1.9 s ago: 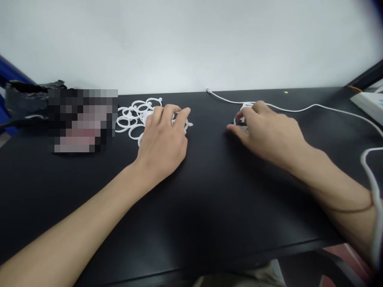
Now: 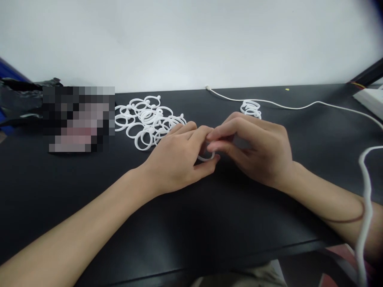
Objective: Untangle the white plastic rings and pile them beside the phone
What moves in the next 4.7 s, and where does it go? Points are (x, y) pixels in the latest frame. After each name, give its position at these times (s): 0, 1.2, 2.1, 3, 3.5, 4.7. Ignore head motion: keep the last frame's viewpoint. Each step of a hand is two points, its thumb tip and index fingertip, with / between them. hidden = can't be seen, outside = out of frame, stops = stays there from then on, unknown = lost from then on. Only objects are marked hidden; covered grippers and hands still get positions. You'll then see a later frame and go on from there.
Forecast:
white plastic ring: (205, 150) (213, 144) (212, 147) (243, 117) hidden hidden
white plastic ring: hidden hidden hidden hidden (214, 132) (223, 117)
white plastic ring: hidden hidden hidden (185, 127) (203, 146) (199, 121)
left hand: (213, 153)/(213, 146) (219, 153)/(225, 124) (219, 155)/(219, 138) (187, 134)/(193, 115) (213, 144)/(217, 117) (190, 117)/(195, 112)
right hand: (209, 141)/(211, 140) (216, 134)/(220, 138) (211, 138)/(224, 147) (232, 117)/(232, 118) (223, 125)/(216, 125) (250, 99)/(237, 110)

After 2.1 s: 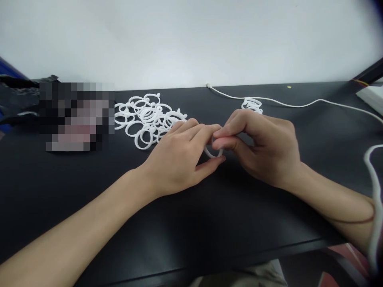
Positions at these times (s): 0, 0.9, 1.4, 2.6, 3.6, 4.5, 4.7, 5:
white plastic ring: (214, 146) (245, 115) hidden hidden hidden hidden hidden hidden
white plastic ring: hidden hidden (215, 131) (225, 115) (229, 119) stops
white plastic ring: hidden (185, 125) (204, 145) (200, 120) (203, 140) (212, 139) (211, 139) (208, 136)
left hand: (220, 154)/(220, 137) (187, 133)/(194, 113) (214, 143)/(219, 115) (191, 115)/(196, 110) (202, 127)/(203, 128) (225, 149)/(216, 125) (228, 153)/(215, 125) (221, 144)/(213, 122)
right hand: (212, 137)/(226, 146) (233, 116)/(233, 116) (226, 124)/(217, 124) (253, 96)/(240, 108) (228, 112)/(226, 109) (219, 131)/(222, 134) (219, 132)/(222, 134) (223, 125)/(218, 128)

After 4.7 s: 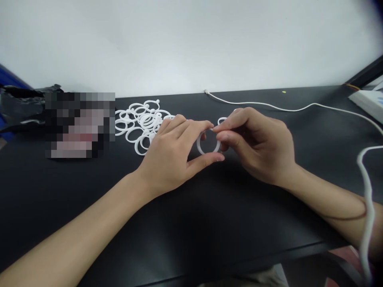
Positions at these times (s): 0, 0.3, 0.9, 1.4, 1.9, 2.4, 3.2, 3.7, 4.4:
white plastic ring: hidden hidden (189, 128) (207, 144) (207, 147) (241, 115) hidden hidden hidden
white plastic ring: hidden hidden hidden hidden hidden (185, 135) (207, 146) (217, 150) (209, 143)
left hand: (225, 157)/(212, 130) (218, 148)/(211, 127) (191, 135)/(197, 119) (217, 152)/(209, 137) (222, 156)/(210, 139) (187, 132)/(187, 111) (216, 152)/(210, 131) (221, 160)/(215, 142) (210, 149)/(210, 133)
right hand: (216, 136)/(219, 138) (220, 130)/(215, 132) (220, 134)/(214, 133) (215, 136)/(207, 133) (213, 137)/(214, 142) (233, 117)/(236, 109) (209, 142)/(212, 144) (208, 146)/(225, 150) (207, 144)/(216, 141)

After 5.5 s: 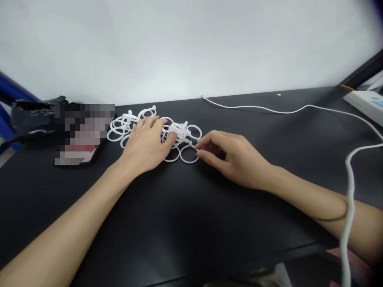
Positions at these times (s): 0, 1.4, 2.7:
left hand: (173, 131)/(168, 122) (162, 117)/(154, 107) (166, 134)/(158, 112)
right hand: (200, 155)/(199, 152) (198, 160)/(196, 160) (199, 157)/(197, 156)

